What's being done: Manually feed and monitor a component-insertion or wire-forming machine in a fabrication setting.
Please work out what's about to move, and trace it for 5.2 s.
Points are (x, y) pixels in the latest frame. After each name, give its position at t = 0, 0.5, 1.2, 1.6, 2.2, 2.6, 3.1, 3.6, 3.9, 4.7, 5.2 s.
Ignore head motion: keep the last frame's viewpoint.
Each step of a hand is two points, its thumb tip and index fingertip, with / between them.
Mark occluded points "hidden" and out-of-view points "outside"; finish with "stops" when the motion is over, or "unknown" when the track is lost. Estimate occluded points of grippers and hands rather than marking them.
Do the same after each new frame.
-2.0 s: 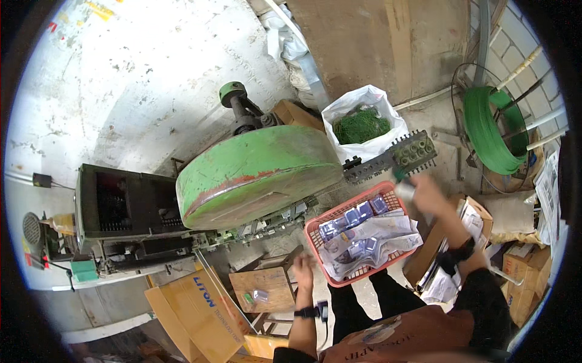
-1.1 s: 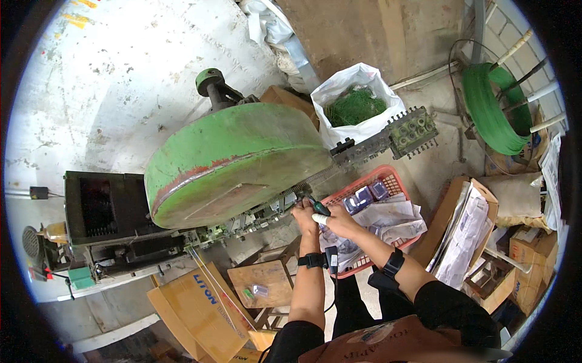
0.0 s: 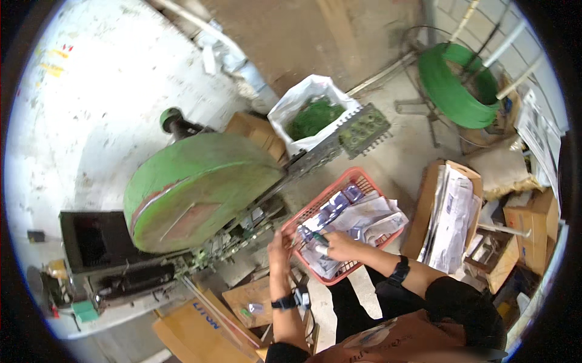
green-handled pliers: (316, 238) (282, 267) (252, 280) (300, 226) (306, 213) (306, 215) (301, 214) (386, 246) (449, 231) (433, 224) (326, 224)
thin green wire strand: (278, 222) (269, 252) (244, 265) (236, 266) (232, 267) (234, 266) (227, 273) (304, 216) (314, 132) (350, 182) (308, 221)
left hand: (278, 231)/(288, 231) (266, 276)/(270, 275) (237, 288)/(242, 291) (226, 284)/(232, 287) (225, 281)/(230, 284) (226, 281)/(232, 283) (226, 289)/(231, 293) (298, 248)/(297, 250) (298, 126)/(293, 130) (352, 202)/(352, 194) (305, 230)/(312, 227)
right hand: (317, 248)/(322, 243) (288, 279)/(296, 276) (267, 292)/(271, 289) (297, 241)/(305, 243) (301, 224)/(312, 225) (300, 228)/(311, 229) (293, 227)/(304, 228) (389, 255)/(393, 253) (445, 242)/(449, 245) (429, 232)/(432, 230) (331, 235)/(332, 230)

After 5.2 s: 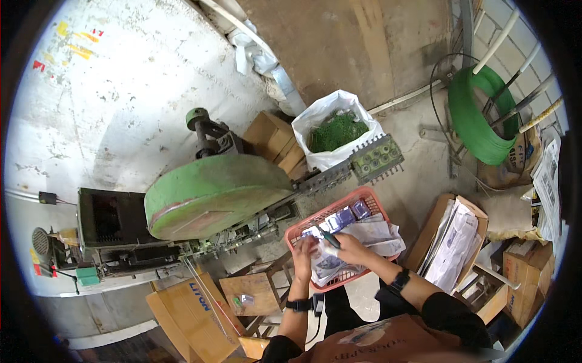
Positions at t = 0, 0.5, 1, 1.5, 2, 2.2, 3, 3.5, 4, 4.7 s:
green-handled pliers: (329, 238) (314, 215) (286, 234) (304, 249) (313, 252) (313, 253) (294, 219) (296, 216) (305, 212) (315, 205)
thin green wire strand: (314, 231) (309, 210) (281, 225) (284, 224) (288, 224) (287, 223) (285, 220) (290, 213) (297, 209) (301, 209)
left hand: (308, 239)/(316, 237) (312, 219)/(315, 216) (282, 236)/(287, 232) (274, 222)/(281, 220) (283, 222)/(286, 223) (283, 222)/(286, 222) (290, 221)/(292, 221) (285, 217)/(292, 220) (293, 212)/(301, 215) (295, 210)/(302, 211)
right hand: (330, 249)/(333, 244) (313, 228)/(314, 226) (290, 246)/(292, 243) (303, 260)/(311, 256) (312, 263)/(320, 258) (320, 266)/(320, 258) (310, 229)/(308, 223) (308, 224)/(311, 219) (319, 218)/(321, 214) (328, 212)/(330, 207)

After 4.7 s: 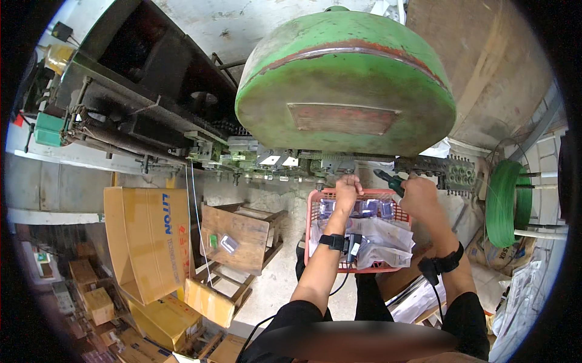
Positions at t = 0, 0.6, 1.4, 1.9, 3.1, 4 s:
green-handled pliers: (393, 181) (425, 213) (446, 201) (499, 150) (359, 211) (334, 214)
thin green wire strand: (358, 177) (362, 175) (356, 174) (350, 177) (341, 179) (352, 176)
left hand: (352, 175)/(358, 180) (351, 175)/(357, 180) (349, 175)/(355, 181) (345, 176)/(349, 182) (337, 178)/(341, 182) (334, 176)/(339, 181)
right hand: (404, 195)/(407, 191) (428, 227)/(434, 222) (445, 218)/(452, 213) (502, 168)/(505, 166) (364, 224)/(372, 216) (374, 171)/(373, 167)

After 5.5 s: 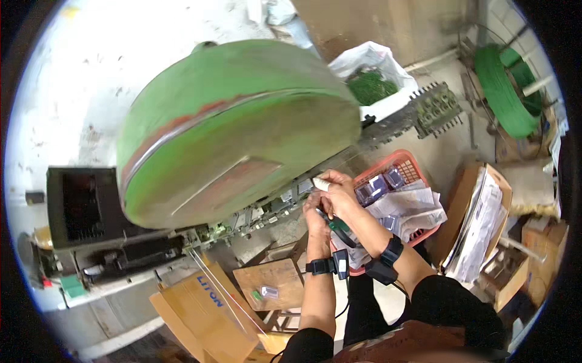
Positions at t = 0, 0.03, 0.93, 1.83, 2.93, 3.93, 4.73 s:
green-handled pliers: (336, 226) (337, 226) (342, 226) (333, 238) (302, 225) (282, 231) (274, 223)
thin green wire strand: (315, 191) (314, 190) (325, 185) (313, 227) (288, 212) hidden (263, 215)
left hand: (313, 192)/(323, 196) (315, 192)/(324, 195) (321, 192)/(328, 190) (315, 241)/(315, 235) (292, 215)/(299, 214) (277, 223)/(288, 217) (260, 226)/(256, 217)
right hand: (319, 180)/(319, 180) (319, 180)/(320, 180) (338, 178)/(334, 176) (338, 256)/(338, 249) (306, 234)/(303, 229) (290, 238)/(291, 223) (280, 240)/(289, 237)

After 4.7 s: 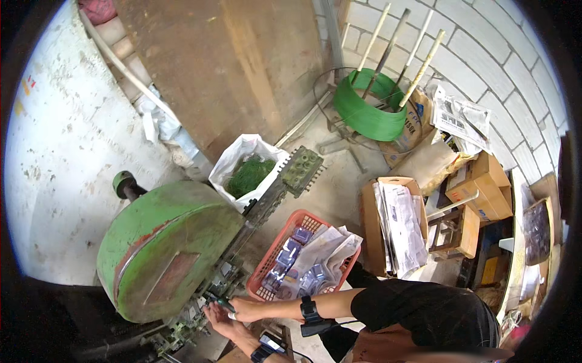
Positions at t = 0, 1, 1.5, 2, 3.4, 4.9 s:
green-handled pliers: (221, 302) (234, 289) (234, 284) (239, 280) (234, 286) (238, 286)
thin green wire strand: (209, 300) (216, 290) (222, 283) stops
left hand: (211, 309)/(205, 304) (211, 304)/(210, 301) (220, 295)/(214, 290) (224, 291)/(216, 287) (217, 297)/(214, 291) (218, 297)/(214, 291)
right hand: (231, 314)/(238, 309) (239, 302)/(242, 298) (239, 296)/(245, 294) (246, 292)/(250, 288) (239, 298)/(243, 293) (243, 297)/(248, 294)

